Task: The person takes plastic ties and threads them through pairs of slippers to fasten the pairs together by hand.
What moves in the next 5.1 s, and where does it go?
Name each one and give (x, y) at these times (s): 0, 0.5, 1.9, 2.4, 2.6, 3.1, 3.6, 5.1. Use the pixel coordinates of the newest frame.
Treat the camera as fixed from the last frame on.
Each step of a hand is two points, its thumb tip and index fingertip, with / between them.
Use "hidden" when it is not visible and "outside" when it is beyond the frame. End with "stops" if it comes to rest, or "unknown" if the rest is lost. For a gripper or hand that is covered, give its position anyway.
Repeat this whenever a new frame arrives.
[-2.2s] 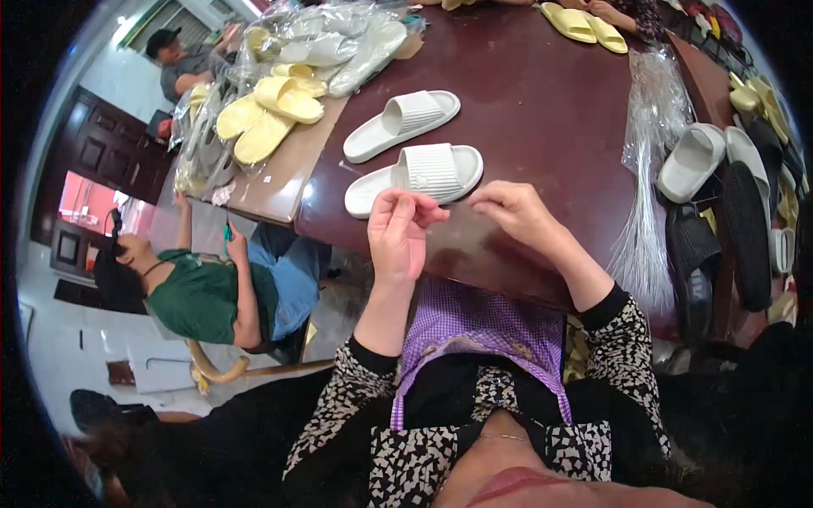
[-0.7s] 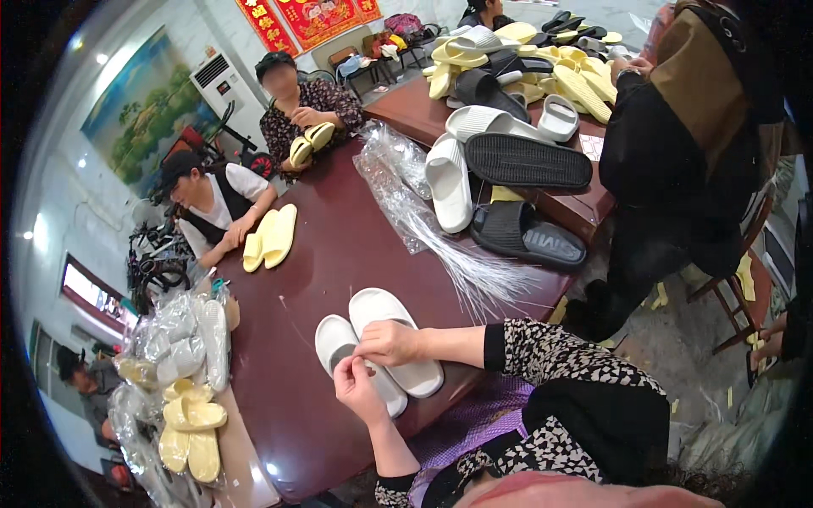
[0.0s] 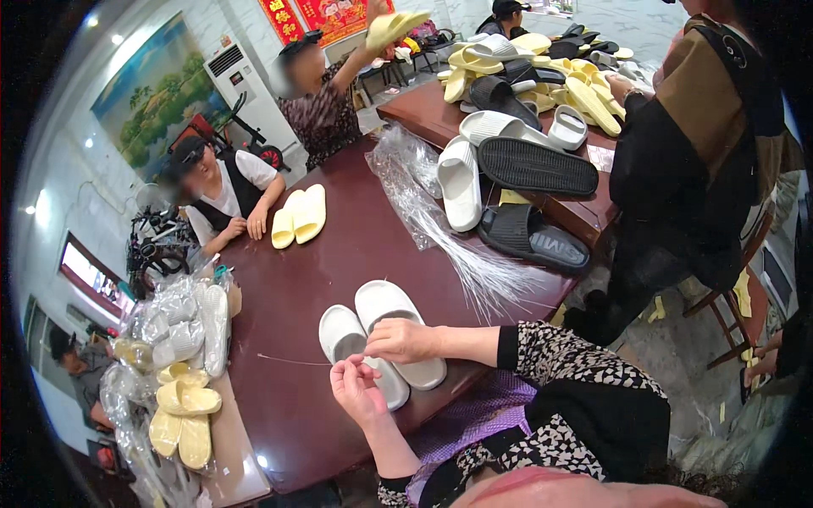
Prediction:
thin clear plastic tie: (333, 363) (396, 385) (379, 354) (377, 338) (374, 337) (382, 304) (369, 303) (324, 314)
left hand: (346, 361)/(348, 361) (376, 393)/(375, 392) (361, 364)/(365, 364) (359, 351)/(363, 350) (359, 348)/(364, 347) (361, 344)/(365, 343) (363, 342)/(366, 341) (357, 334)/(358, 328)
right hand: (375, 358)/(374, 353) (409, 393)/(409, 391) (392, 361)/(390, 360) (388, 346)/(388, 345) (387, 341)/(379, 339) (394, 286)/(392, 282) (370, 279)/(381, 278) (325, 312)/(326, 312)

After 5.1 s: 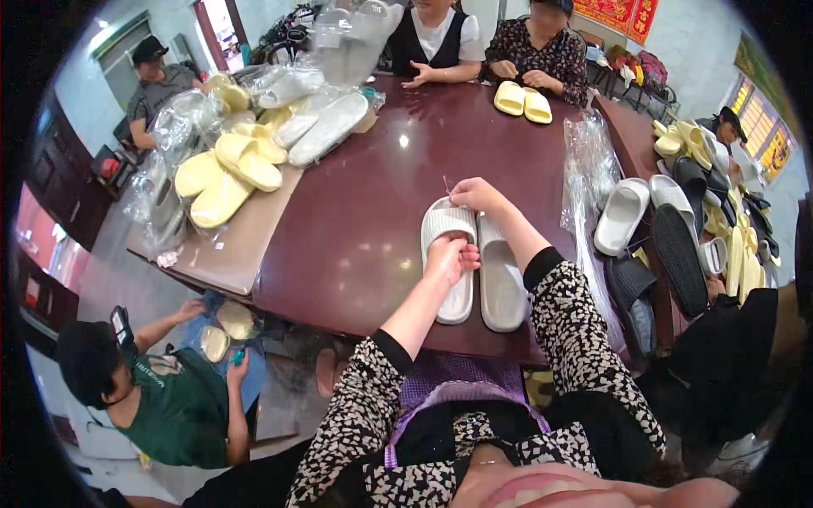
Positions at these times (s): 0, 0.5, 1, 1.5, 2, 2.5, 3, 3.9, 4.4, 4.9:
white ribbed slipper: (447, 258) (447, 258) (447, 258) (447, 258) (447, 258) (447, 258) (447, 258) (447, 258) (447, 258) (466, 267)
thin clear plastic tie: (451, 199) (468, 208) (482, 202) (492, 206) (487, 209) (487, 209) (489, 212) (490, 217) (496, 206) hidden
left hand: (463, 240)/(467, 235) (460, 250)/(463, 247) (480, 197)/(482, 197) (482, 206)/(485, 207) (482, 206)/(484, 206) (482, 208)/(483, 209) (481, 209)/(484, 211) (484, 217)/(484, 221) (442, 191)/(445, 188) (425, 198)/(424, 196)
right hand: (453, 198)/(452, 200) (473, 202)/(470, 202) (489, 204)/(485, 203) (500, 208)/(496, 206) (494, 218)/(493, 213) (493, 216)/(492, 215) (495, 216)/(493, 213) (495, 220)/(496, 220) (499, 248)/(501, 245) (478, 251)/(489, 251)

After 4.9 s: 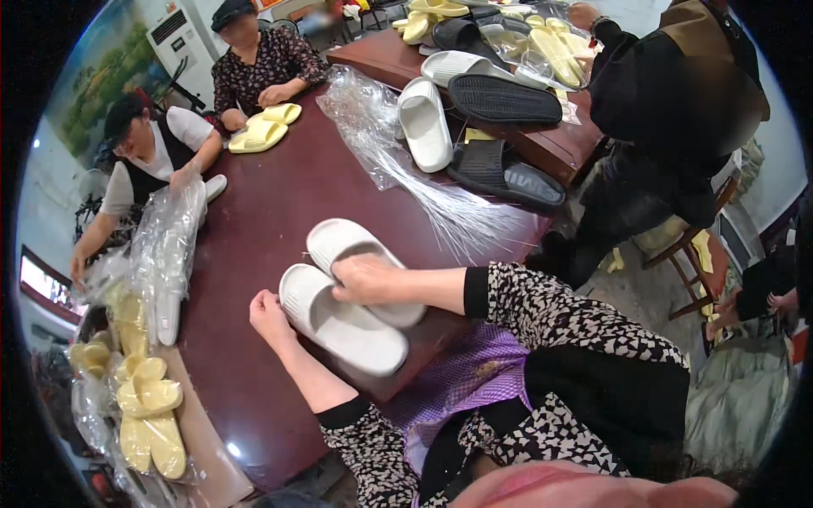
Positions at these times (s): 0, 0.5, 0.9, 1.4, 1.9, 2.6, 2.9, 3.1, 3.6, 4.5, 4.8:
white ribbed slipper: (340, 321) (471, 83) hidden hidden hidden hidden hidden hidden hidden hidden hidden
white ribbed slipper: (365, 271) (499, 71) hidden hidden hidden hidden hidden hidden hidden hidden hidden
thin clear plastic tie: hidden hidden hidden (499, 269) (472, 281) (370, 286) (325, 340) (303, 356) (327, 331) (343, 244) (349, 241)
left hand: (267, 293)/(267, 290) (268, 286)/(272, 285) (271, 286)/(274, 285) (285, 277)/(286, 275) (450, 273)/(454, 263) (375, 286)/(378, 284) (307, 344)/(307, 340) (296, 360)/(295, 357) (321, 335)/(323, 328) outside outside
right hand: (340, 292)/(349, 281) (453, 27)/(460, 27) (431, 182)/(430, 181) (502, 276)/(511, 278) (493, 293)/(501, 298) (405, 198)/(389, 191) (404, 189)/(390, 179) (403, 192)/(390, 182) (364, 307)/(346, 309) (347, 245)/(342, 256) (353, 242)/(347, 253)

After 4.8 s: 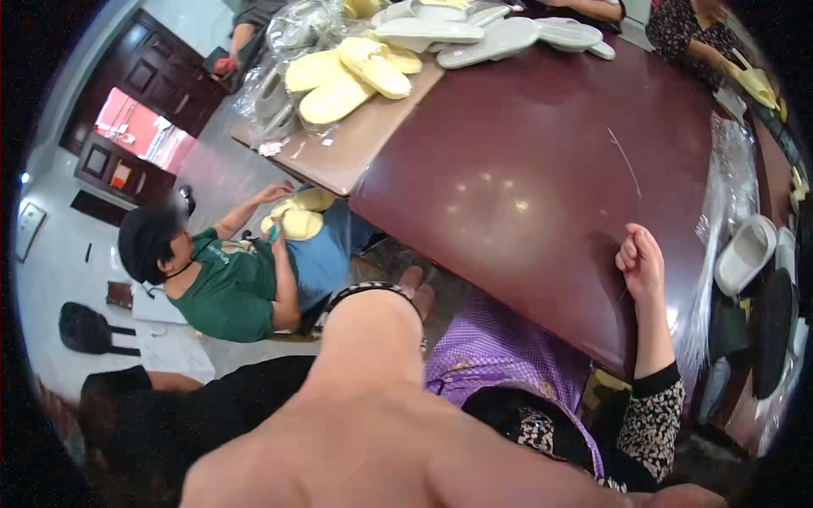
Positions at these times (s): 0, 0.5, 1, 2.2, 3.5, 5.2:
thin clear plastic tie: (638, 225) (636, 229) (634, 225) hidden hidden (630, 209)

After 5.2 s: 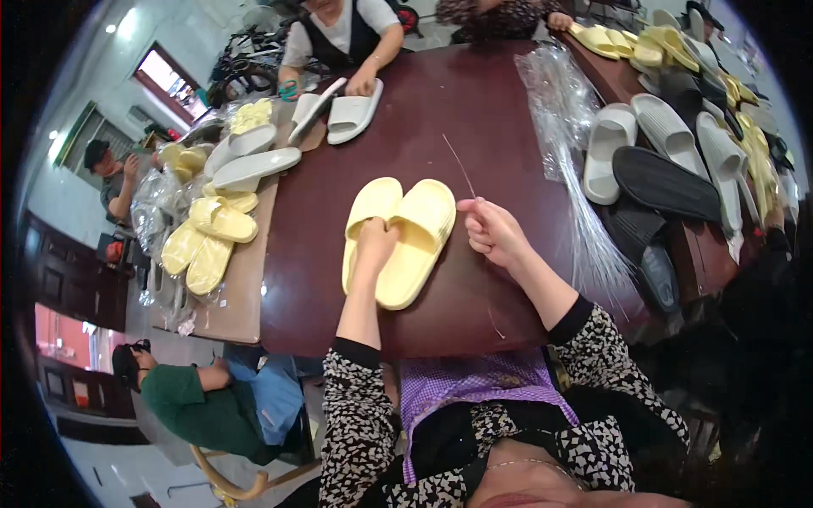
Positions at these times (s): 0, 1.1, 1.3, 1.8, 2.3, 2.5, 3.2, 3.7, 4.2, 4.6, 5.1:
thin clear plastic tie: (476, 210) (462, 220) (456, 221) (457, 222) (486, 253) (506, 289) (453, 230) (443, 214) (445, 204) (441, 205) (421, 207)
yellow ribbed slipper: (366, 229) (422, 242) stops
yellow ribbed slipper: (417, 243) (468, 214) stops
left hand: (388, 227)/(381, 230) (454, 204)/(455, 206) (454, 208)/(454, 210) (442, 220)/(446, 225) (460, 276)/(454, 274) (476, 311)/(474, 306) (447, 249)/(444, 247) (442, 227)/(438, 228) (446, 228)/(442, 228) (452, 255)/(447, 254) (453, 256)/(449, 256)
right hand: (481, 202)/(465, 209) (466, 215)/(458, 227) (460, 220)/(458, 235) (476, 208)/(473, 203) (510, 242)/(509, 238) (528, 273)/(526, 270) (480, 223)/(480, 224) (471, 199)/(466, 197) (469, 151)/(476, 154) (452, 174)/(452, 171) (408, 208)/(409, 207)

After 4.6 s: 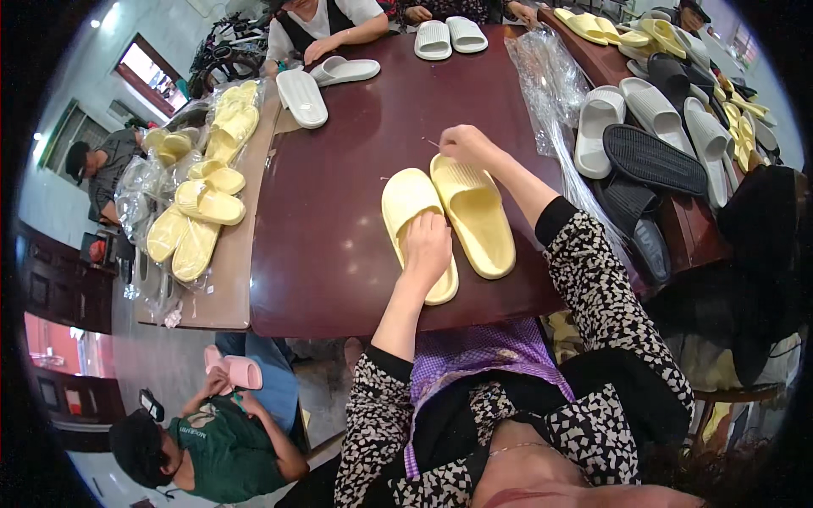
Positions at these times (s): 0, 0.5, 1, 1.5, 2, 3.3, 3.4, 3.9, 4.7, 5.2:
thin clear plastic tie: (436, 178) (416, 180) (400, 182) (402, 160) (413, 186) (416, 191) (417, 191) (412, 198) (422, 181) hidden
yellow ribbed slipper: (418, 235) (418, 235) (418, 235) (418, 235) (418, 235) (418, 235) (418, 235) (418, 235) (433, 251) (605, 121)
yellow ribbed slipper: (473, 215) (473, 215) (473, 215) (473, 215) (473, 215) (473, 215) (473, 215) (473, 215) (511, 211) (642, 109)
left hand: (447, 227)/(443, 226) (450, 228)/(446, 227) (451, 225)/(445, 223) (421, 216)/(417, 209) (405, 187)/(407, 182) (409, 192)/(410, 189) (410, 192)/(411, 189) (406, 201)/(407, 196) (349, 200)/(345, 192) (348, 197)/(346, 191)
right hand: (446, 148)/(445, 146) (402, 182)/(403, 181) (402, 184)/(403, 182) (406, 167)/(406, 168) (418, 192)/(418, 197) (430, 193)/(430, 198) (429, 193)/(429, 198) (422, 198)/(422, 201) (450, 227)/(458, 225) (612, 105)/(617, 106)

